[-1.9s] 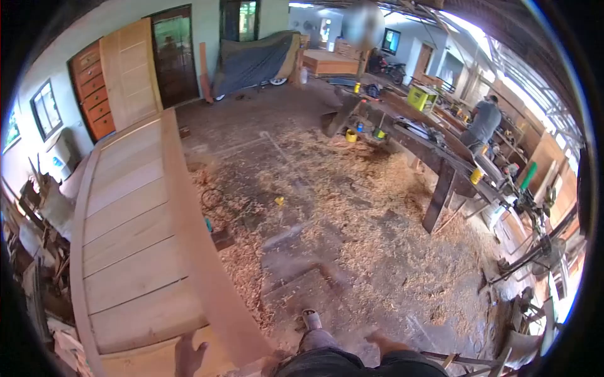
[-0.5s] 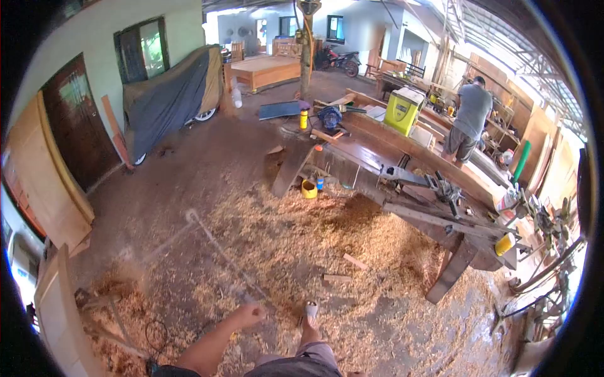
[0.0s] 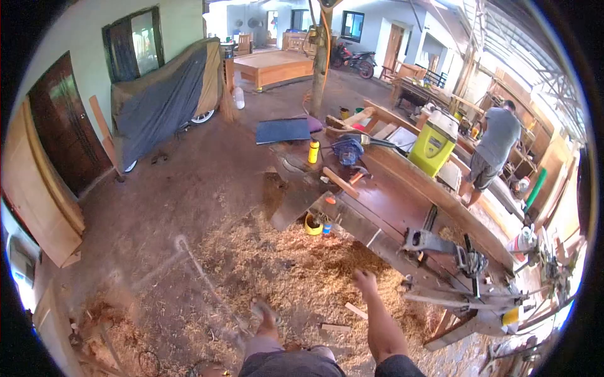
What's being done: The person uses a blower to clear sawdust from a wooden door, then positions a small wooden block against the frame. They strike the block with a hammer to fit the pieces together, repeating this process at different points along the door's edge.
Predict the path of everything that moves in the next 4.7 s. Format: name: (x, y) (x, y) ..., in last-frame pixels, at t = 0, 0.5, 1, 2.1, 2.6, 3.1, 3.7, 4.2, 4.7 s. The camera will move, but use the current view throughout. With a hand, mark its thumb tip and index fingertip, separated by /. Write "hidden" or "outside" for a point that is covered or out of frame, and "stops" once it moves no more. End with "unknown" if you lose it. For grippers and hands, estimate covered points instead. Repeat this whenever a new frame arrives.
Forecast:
blue electric blower: (348, 150) (348, 150) (348, 150) (348, 150) (348, 141) (287, 119) (146, 241) (98, 294) (68, 349)
small wooden block: (341, 183) (334, 174) (341, 181) (383, 192) (383, 192) hidden hidden hidden hidden
left hand: (223, 367)/(222, 367) (205, 217)/(203, 222) (291, 150)/(288, 146) (359, 173)/(365, 168) (304, 166)/(312, 166) (279, 109)/(279, 116) (294, 193)/(297, 187) (221, 297)/(226, 291) outside
right hand: (356, 271)/(356, 274) (335, 176)/(337, 178) (336, 183)/(346, 182) (370, 136)/(378, 143) (351, 136)/(350, 141) (285, 107)/(295, 118) (136, 241)/(137, 240) (85, 291)/(87, 290) unknown

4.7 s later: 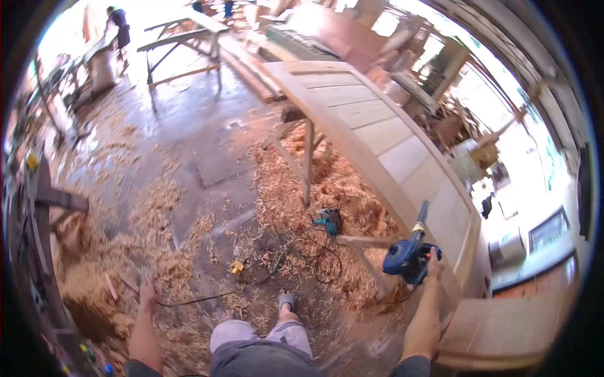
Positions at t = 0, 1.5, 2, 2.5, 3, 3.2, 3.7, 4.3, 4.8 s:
blue electric blower: (408, 258) hidden hidden hidden hidden hidden (398, 186) (427, 188) (477, 267)
yellow extension cord socket: (237, 268) (242, 264) (250, 263) (254, 261) (256, 259) (257, 258) (265, 253) hidden hidden
left hand: (151, 276)/(157, 282) (243, 265)/(237, 265) (248, 266)/(252, 270) (251, 263)/(254, 267) (252, 261)/(255, 265) (254, 261)/(258, 265) (261, 287)/(259, 287) (344, 235)/(339, 234) (408, 201)/(408, 197)
right hand: (434, 248)/(430, 252) (262, 262)/(262, 259) (264, 268)/(264, 266) (264, 265)/(266, 265) (263, 263)/(265, 263) (262, 262)/(265, 262) (355, 218)/(356, 222) (440, 185)/(442, 187) (481, 266)/(486, 269)

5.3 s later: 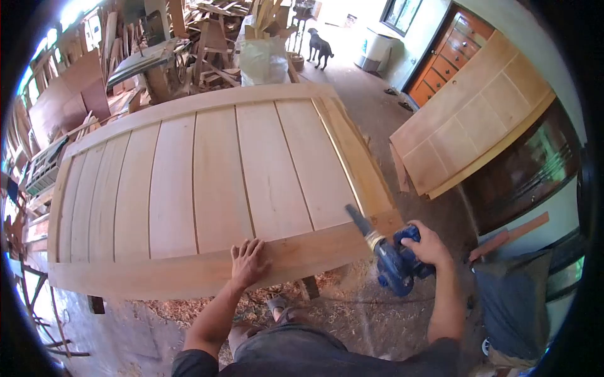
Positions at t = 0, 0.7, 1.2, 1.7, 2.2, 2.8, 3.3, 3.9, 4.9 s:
blue electric blower: (394, 265) (337, 252) (415, 274) (404, 273) (342, 273) (96, 312) (60, 282) (38, 250) (41, 205)
left hand: (270, 262)/(261, 242) (242, 254)/(228, 239) (351, 210)/(355, 204) (349, 204)/(353, 188) (229, 234)/(226, 215) (91, 272)/(83, 260) (61, 265)/(55, 265) (49, 254)/(47, 248) (64, 178)/(62, 170)
right hand: (405, 241)/(411, 223) (342, 229)/(344, 210) (423, 264)/(430, 250) (414, 270)/(420, 251) (356, 266)/(366, 244) (100, 297)/(100, 279) (59, 273)/(59, 259) (38, 244)/(40, 234) (44, 196)/(48, 189)

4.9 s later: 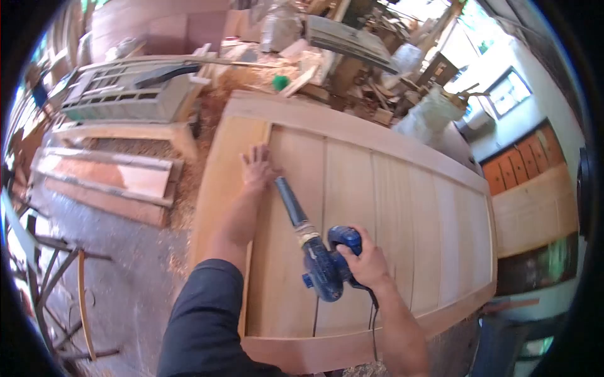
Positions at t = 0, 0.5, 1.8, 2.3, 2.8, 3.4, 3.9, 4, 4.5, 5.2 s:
blue electric blower: (325, 268) (403, 268) (346, 343) outside outside outside (469, 280) (467, 267) (487, 274) (440, 376)
left hand: (281, 170)/(266, 148) (340, 191)/(333, 166) (263, 294)/(261, 273) outside/(323, 376) (371, 375)/(372, 362) (442, 301)/(441, 285) (456, 251)/(451, 237) (457, 251)/(452, 236) (456, 251)/(453, 236) (429, 332)/(434, 317)
right hand: (342, 248)/(353, 230) (426, 246)/(435, 240) (374, 353)/(382, 332) outside outside (470, 376)/(476, 371) (495, 267)/(496, 263) (494, 255)/(495, 252) (506, 264)/(507, 268) (458, 376)/(459, 370)

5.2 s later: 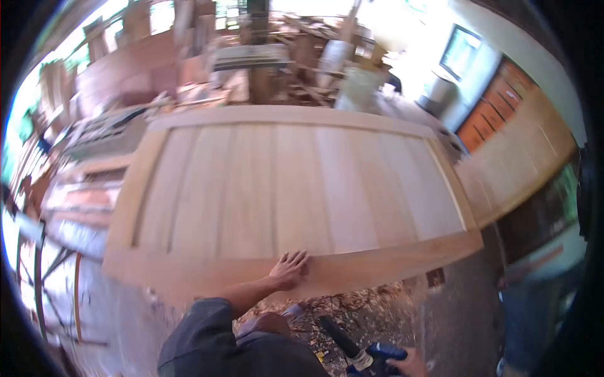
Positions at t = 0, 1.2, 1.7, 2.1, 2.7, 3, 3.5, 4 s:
blue electric blower: (376, 363) (206, 330) (226, 287) (241, 265) (211, 246) stops
left hand: (303, 276)/(305, 255) (105, 328)/(106, 329) (112, 306)/(114, 310) (109, 299)/(109, 304) (95, 268)/(97, 271) (80, 239)/(80, 241) (114, 164)/(115, 169) (147, 130)/(147, 135)
right hand: (385, 362)/(392, 351) (173, 326)/(188, 328) (192, 262)/(210, 266) (216, 235)/(229, 243) (171, 225)/(182, 223) (139, 226)/(150, 225) (143, 219)/(152, 218) (147, 213)/(157, 216)

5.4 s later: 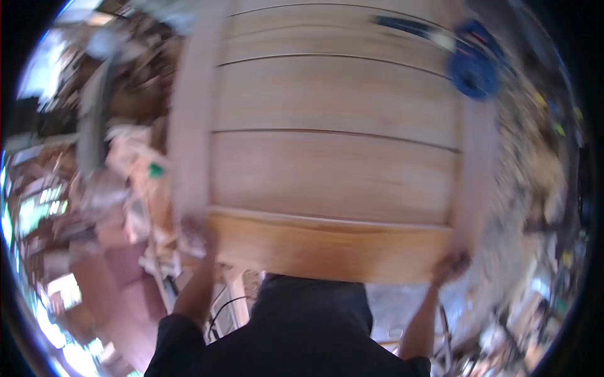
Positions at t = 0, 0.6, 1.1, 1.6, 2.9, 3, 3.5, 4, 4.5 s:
left hand: (201, 218)/(186, 217) (195, 219)/(177, 208) (200, 220)/(185, 205) (303, 226)/(301, 197) (485, 215)/(475, 205) (500, 210)/(490, 202) (543, 165)/(538, 165) (551, 108)/(548, 106) (564, 116)/(560, 116)
right hand: (454, 253)/(465, 250) (361, 220)/(373, 206) (331, 224)/(347, 209) (376, 312)/(388, 310) (500, 280)/(497, 281) (503, 275)/(500, 277) (553, 213)/(550, 216) unknown

